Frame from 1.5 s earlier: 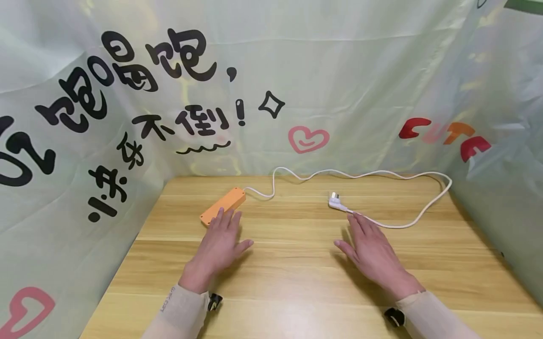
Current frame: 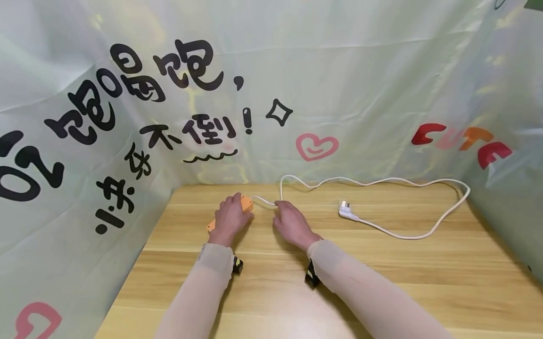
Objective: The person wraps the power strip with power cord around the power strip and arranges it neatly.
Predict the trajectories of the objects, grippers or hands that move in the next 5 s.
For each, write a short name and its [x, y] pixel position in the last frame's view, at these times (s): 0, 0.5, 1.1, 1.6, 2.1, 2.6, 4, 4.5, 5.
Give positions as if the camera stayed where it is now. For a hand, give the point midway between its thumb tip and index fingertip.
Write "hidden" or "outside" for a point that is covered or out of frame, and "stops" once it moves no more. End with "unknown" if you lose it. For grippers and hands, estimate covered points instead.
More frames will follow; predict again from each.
orange power strip with white cord: [231, 214] [246, 209] [267, 237] [272, 226] [245, 218] [251, 216] [272, 236] [265, 221] [262, 230]
left hand: [250, 205] [253, 206] [277, 215] [284, 232] [257, 206] [263, 203] [294, 234] [276, 216] [272, 227]
right hand: [280, 210] [281, 209] [304, 197] [311, 200] [328, 204] [327, 199] [292, 238] [295, 227] [305, 244]

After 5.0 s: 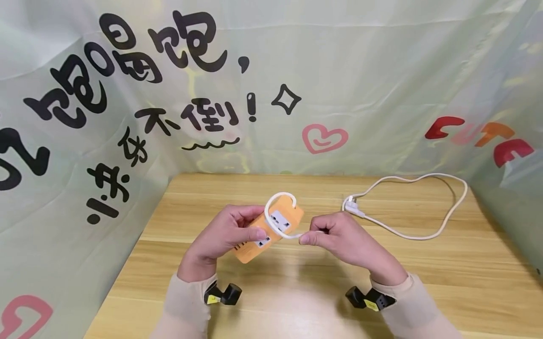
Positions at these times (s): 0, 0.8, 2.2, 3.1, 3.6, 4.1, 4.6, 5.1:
orange power strip with white cord: [268, 230] [283, 268] [278, 216] [266, 206] [281, 255] [285, 253] [278, 225] [276, 213]
left hand: [277, 225] [298, 272] [280, 214] [274, 211] [282, 262] [284, 260] [280, 233] [279, 220]
right hand: [313, 244] [316, 240] [301, 230] [317, 221] [317, 231] [308, 235] [304, 230] [304, 236]

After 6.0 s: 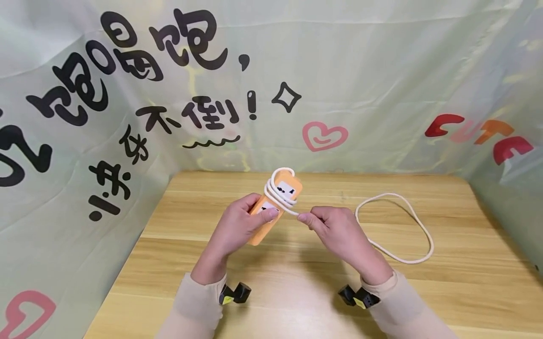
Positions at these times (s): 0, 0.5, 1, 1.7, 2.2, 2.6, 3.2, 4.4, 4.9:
orange power strip with white cord: [274, 204] [279, 223] [290, 260] [289, 253] [283, 219] [279, 210] [273, 204] [255, 208] [285, 261]
left hand: [280, 209] [283, 230] [293, 269] [289, 260] [285, 230] [280, 221] [277, 217] [259, 222] [279, 270]
right hand: [311, 226] [315, 229] [318, 235] [302, 236] [302, 223] [303, 227] [307, 231] [314, 225] [315, 234]

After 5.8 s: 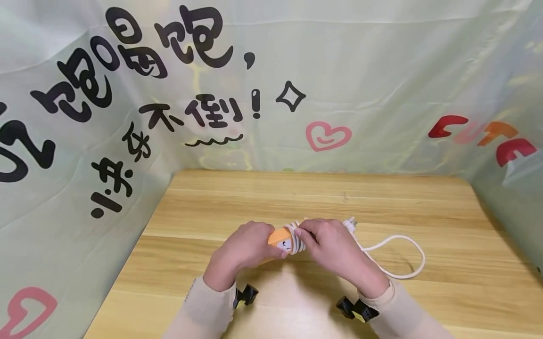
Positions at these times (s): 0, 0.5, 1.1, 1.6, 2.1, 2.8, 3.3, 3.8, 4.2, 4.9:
orange power strip with white cord: [286, 240] [277, 209] [274, 201] [266, 195] [274, 203] [288, 258] [289, 261] [281, 219] [267, 198] [269, 200]
left hand: [284, 252] [277, 226] [276, 218] [272, 208] [278, 216] [281, 270] [284, 271] [280, 235] [265, 215] [274, 214]
right hand: [301, 237] [305, 232] [306, 231] [307, 219] [313, 228] [315, 238] [306, 242] [298, 226] [296, 236] [312, 223]

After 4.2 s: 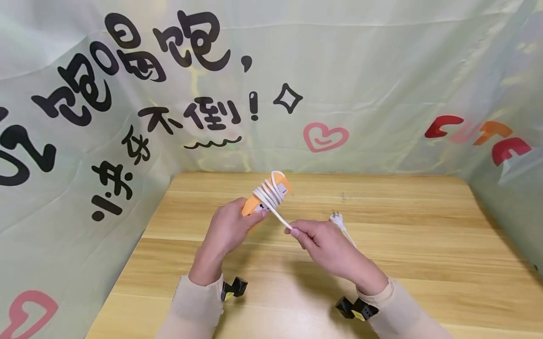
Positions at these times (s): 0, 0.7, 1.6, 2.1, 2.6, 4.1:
orange power strip with white cord: [265, 200] [268, 201] [291, 268] [288, 259] [282, 222] [262, 187]
left hand: [264, 216] [272, 215] [285, 276] [285, 267] [282, 234] [267, 193]
right hand: [294, 237] [310, 224] [309, 239] [305, 238] [298, 233] [310, 215]

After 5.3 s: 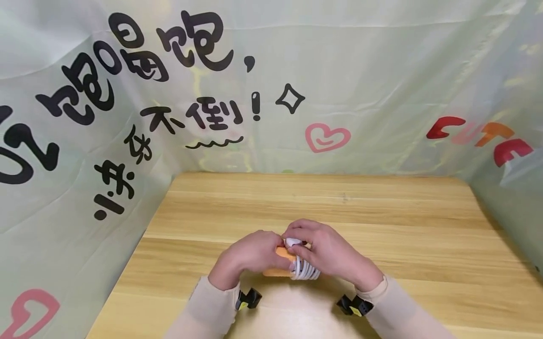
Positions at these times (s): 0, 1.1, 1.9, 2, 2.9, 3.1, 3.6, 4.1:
orange power strip with white cord: [290, 264] [308, 229] [309, 234] stops
left hand: [296, 264] [305, 230] [306, 243] [305, 246] [309, 254] [306, 242] [301, 244] [300, 231]
right hand: [290, 247] [318, 221] [318, 225] [317, 225] [317, 226] [317, 226] [316, 226] [321, 223]

